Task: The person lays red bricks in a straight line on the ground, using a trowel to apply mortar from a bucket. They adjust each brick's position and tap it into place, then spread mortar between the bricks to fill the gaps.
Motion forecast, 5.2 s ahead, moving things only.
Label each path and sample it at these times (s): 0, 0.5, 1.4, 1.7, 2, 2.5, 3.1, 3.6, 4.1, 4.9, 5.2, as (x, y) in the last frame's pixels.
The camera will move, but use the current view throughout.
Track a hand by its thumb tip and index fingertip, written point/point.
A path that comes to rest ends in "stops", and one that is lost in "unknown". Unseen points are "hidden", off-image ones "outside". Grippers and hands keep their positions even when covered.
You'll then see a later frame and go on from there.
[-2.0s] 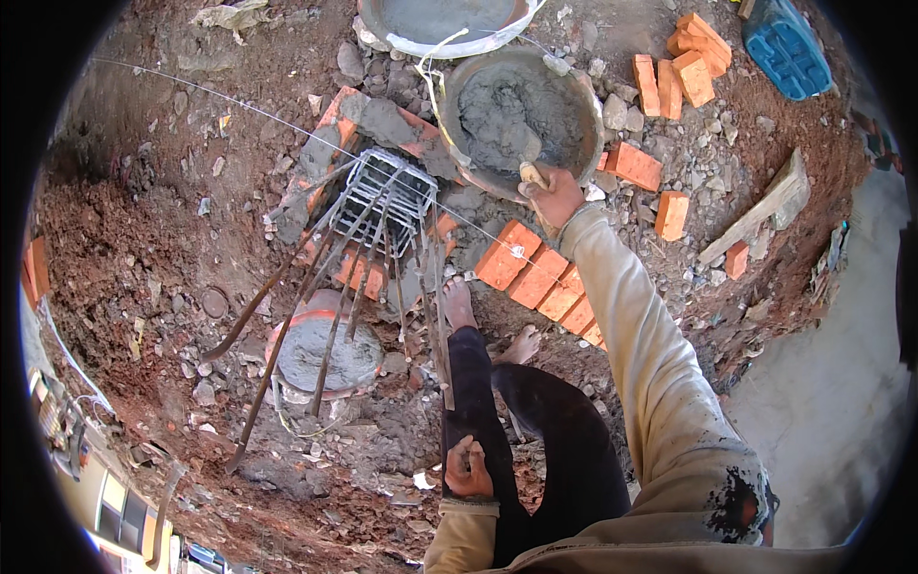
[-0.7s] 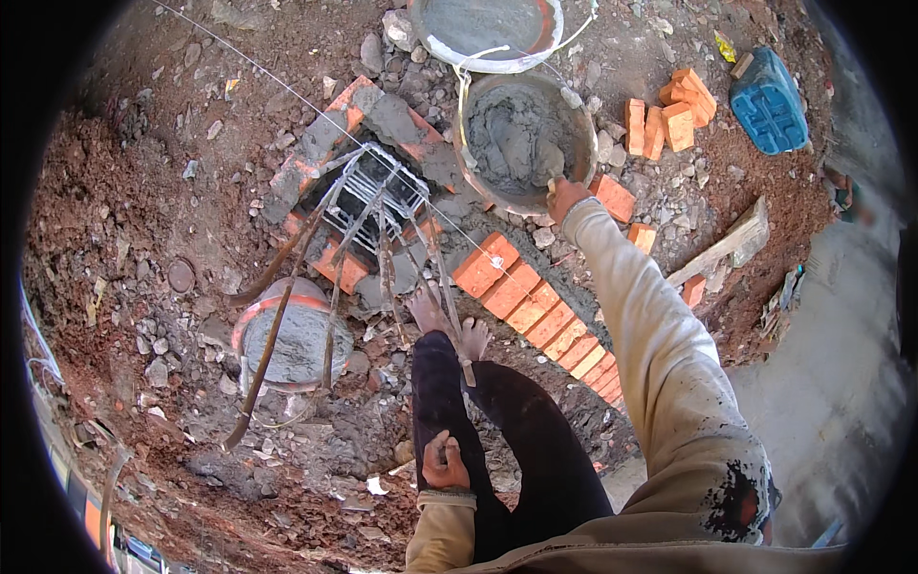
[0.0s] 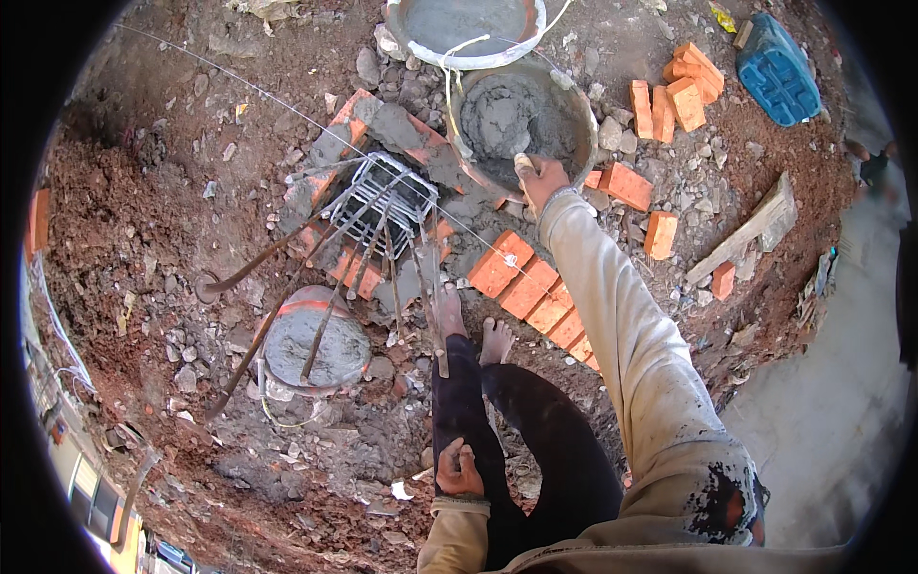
metal trowel with wooden handle: (516, 148) (555, 175) (464, 275) (448, 311) (459, 295) (455, 265) (451, 271) (444, 290) (451, 315) (478, 305) (513, 297)
left hand: (464, 445)/(461, 439) (462, 458)/(456, 449) (439, 210)/(453, 202) (437, 205)/(450, 198) (437, 212)/(448, 204) (451, 206)/(455, 196) (442, 215)/(447, 202) (443, 220)/(445, 206) (407, 246)/(409, 241) (410, 299)/(412, 289) (403, 360)/(398, 347)
right hand: (518, 166)/(519, 161) (567, 218)/(573, 191) (462, 302)/(448, 292) (470, 347)/(464, 329) (450, 347)/(469, 321) (437, 310)/(457, 293) (440, 311)/(457, 294) (435, 340)/(451, 318) (454, 344)/(463, 318) (472, 353)/(486, 332) (506, 353)/(519, 329)

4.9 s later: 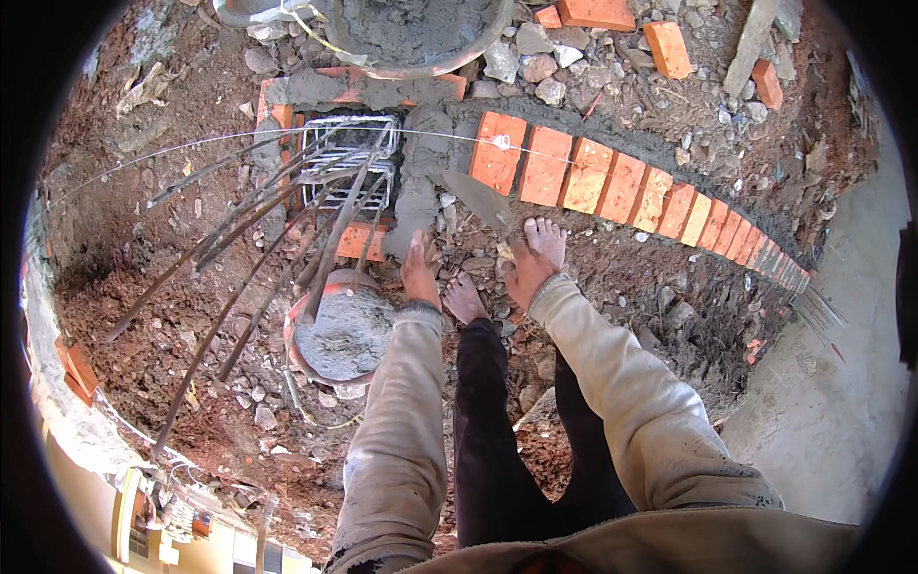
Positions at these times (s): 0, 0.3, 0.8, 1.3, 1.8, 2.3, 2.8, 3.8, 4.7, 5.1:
metal trowel with wooden handle: (488, 215) (518, 185) (466, 5) (398, 2) (448, 12) (450, 15) (419, 31) (425, 25) (488, 114) (488, 111)
left hand: (413, 244)/(417, 232) (442, 312)/(436, 300) (494, 319)/(490, 307) (475, 363)/(473, 350) (480, 348)/(474, 332) (494, 343)/(490, 328) (513, 333)/(507, 319) (539, 373)/(534, 363) (549, 370)/(545, 362) (551, 365)/(546, 356)
right hand: (505, 273)/(513, 241) (541, 255)/(545, 221) (522, 42)/(512, 18) (453, 13)/(458, 8) (467, 11)/outside (487, 17)/(484, 9) (449, 25)/(461, 15) (464, 33)/(463, 28) (543, 147)/(525, 117) (513, 115)/(511, 106)

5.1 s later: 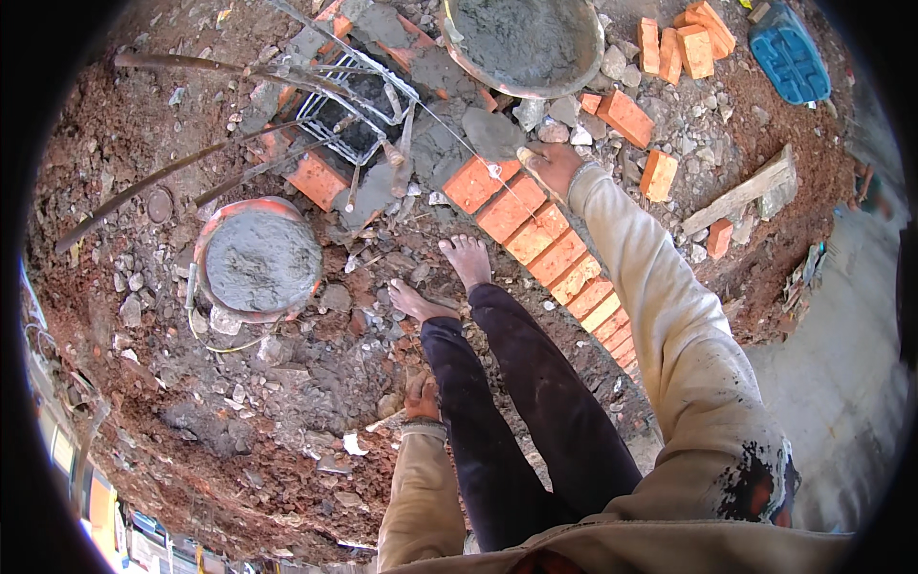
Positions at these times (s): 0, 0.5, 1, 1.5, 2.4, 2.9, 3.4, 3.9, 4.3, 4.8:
metal trowel with wooden handle: (505, 142) (532, 187) (428, 284) (393, 253) (496, 136) (525, 170) (514, 141) (516, 137) (518, 140) (547, 152)
red clay brick: (625, 118) (625, 118) (625, 118) (630, 124) (453, 168) (464, 176) (388, 181) (418, 150) (443, 127) (444, 127)
left hand: (428, 381)/(424, 372) (447, 343)/(442, 330) (420, 352)/(417, 342) (396, 285)/(394, 272) (483, 210)/(467, 182) (441, 215)/(437, 204) (370, 208)/(372, 205) (395, 174)/(398, 173) (418, 147)/(419, 151) (438, 162)/(397, 152)
right hand: (523, 158)/(522, 150) (560, 233)/(551, 218) (607, 182)/(612, 168) (620, 135)/(649, 115) (489, 172)/(474, 147) (516, 197)/(501, 140) (497, 150)/(488, 153) (496, 140)/(485, 144) (501, 144)/(488, 149) (530, 158)/(523, 160)

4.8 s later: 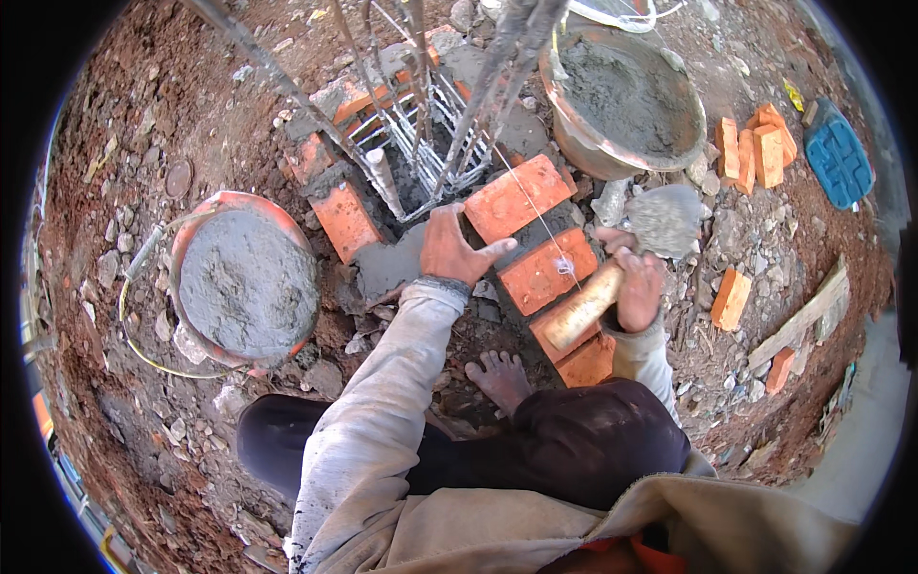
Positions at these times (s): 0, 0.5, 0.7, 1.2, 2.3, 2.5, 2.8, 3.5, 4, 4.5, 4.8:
metal trowel with wooden handle: (645, 241) (706, 264) (638, 225) (590, 203) (562, 239) (571, 230) (571, 227) stops
red clay brick: (518, 199) (521, 198) (520, 201) (506, 205) (494, 203) (493, 205) (497, 203) stops
left hand: (502, 239)/(456, 214) (500, 245)/(472, 193) (500, 247)/(488, 198) (487, 250)/(485, 210) (476, 249)/(487, 203) (474, 248)/(487, 204) (475, 249)/(489, 205) (482, 248)/(496, 205) stops
right hand: (624, 248)/(614, 249) (625, 304)/(624, 284) (611, 307)/(608, 292) (598, 290)/(609, 248) (563, 348)/(577, 276) (568, 339)/(582, 277) (568, 331)/(580, 274) (568, 325)/(579, 268) (573, 323)/(579, 268) (570, 326)/(580, 271) (575, 329)/(581, 276)

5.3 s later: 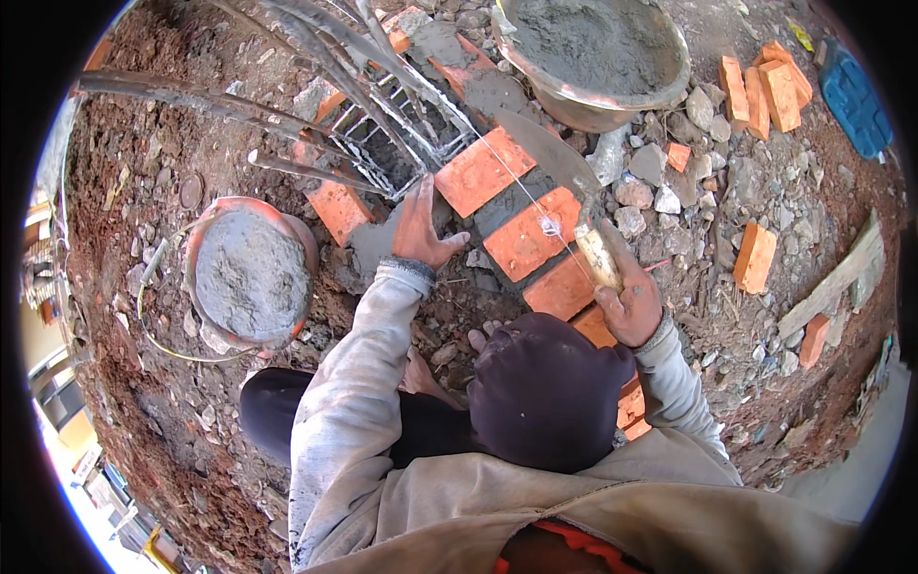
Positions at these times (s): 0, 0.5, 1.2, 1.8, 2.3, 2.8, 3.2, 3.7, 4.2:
metal trowel with wooden handle: (568, 179) (565, 175) (644, 164) (587, 559) outside (776, 363) (490, 467) (436, 494) (413, 485)
grey mortar bucket with pale wire handle: (591, 55) (591, 55) (591, 55) (591, 55) (642, 84) (821, 430) (571, 517) outside (498, 507)
left hand: (466, 234)/(430, 171) (478, 218)/(439, 167) (480, 226)/(421, 180) (477, 91)/(464, 111) (579, 83)/(559, 76) (706, 402)/(713, 389) (425, 511)/(414, 498) (373, 553)/(344, 550) (356, 504)/(376, 462)
right hand: (601, 281)/(608, 224) (595, 261)/(598, 214) (662, 259)/(675, 225) outside outside (744, 460)/(766, 417) (533, 531)/(548, 495) (443, 546)/(453, 514) (436, 541)/(452, 511)

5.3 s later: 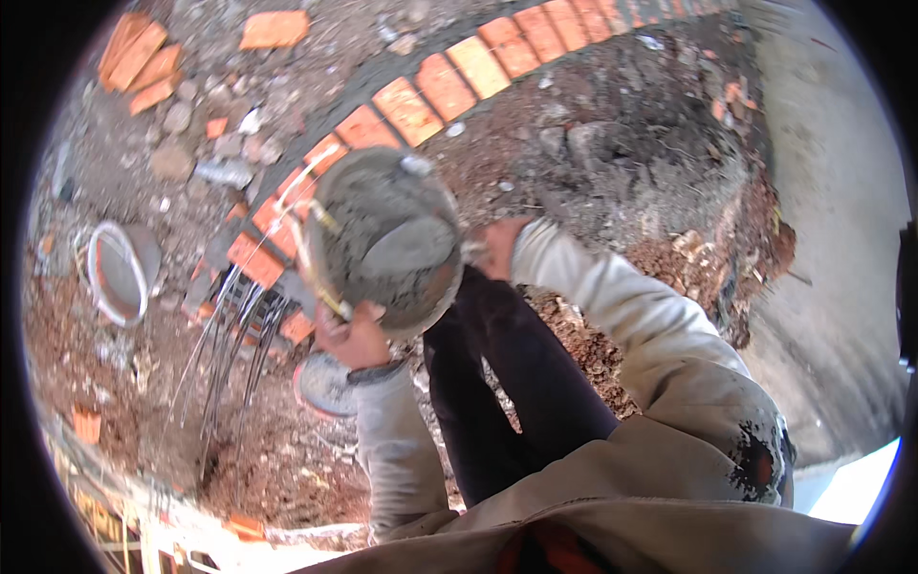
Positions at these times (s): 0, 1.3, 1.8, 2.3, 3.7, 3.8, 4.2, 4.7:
metal trowel with wooden handle: (426, 247) (410, 198) (376, 236) (376, 221) (609, 52) (607, 48) (597, 6) outside
grey mortar bucket with pale wire handle: (380, 241) (340, 154) (295, 216) (308, 187) outside outside outside outside
left hand: (363, 305)/(347, 287) (332, 197)/(320, 198) (306, 262)/(294, 256) (297, 254)/(283, 243) outside outside outside outside
right hand: (476, 263)/(472, 249) (462, 210)/(443, 190) (438, 265)/(417, 238) (437, 240)/(420, 217) (622, 98)/(624, 86) (621, 92)/(623, 81) (604, 45)/(606, 35) (568, 25)/(563, 19)

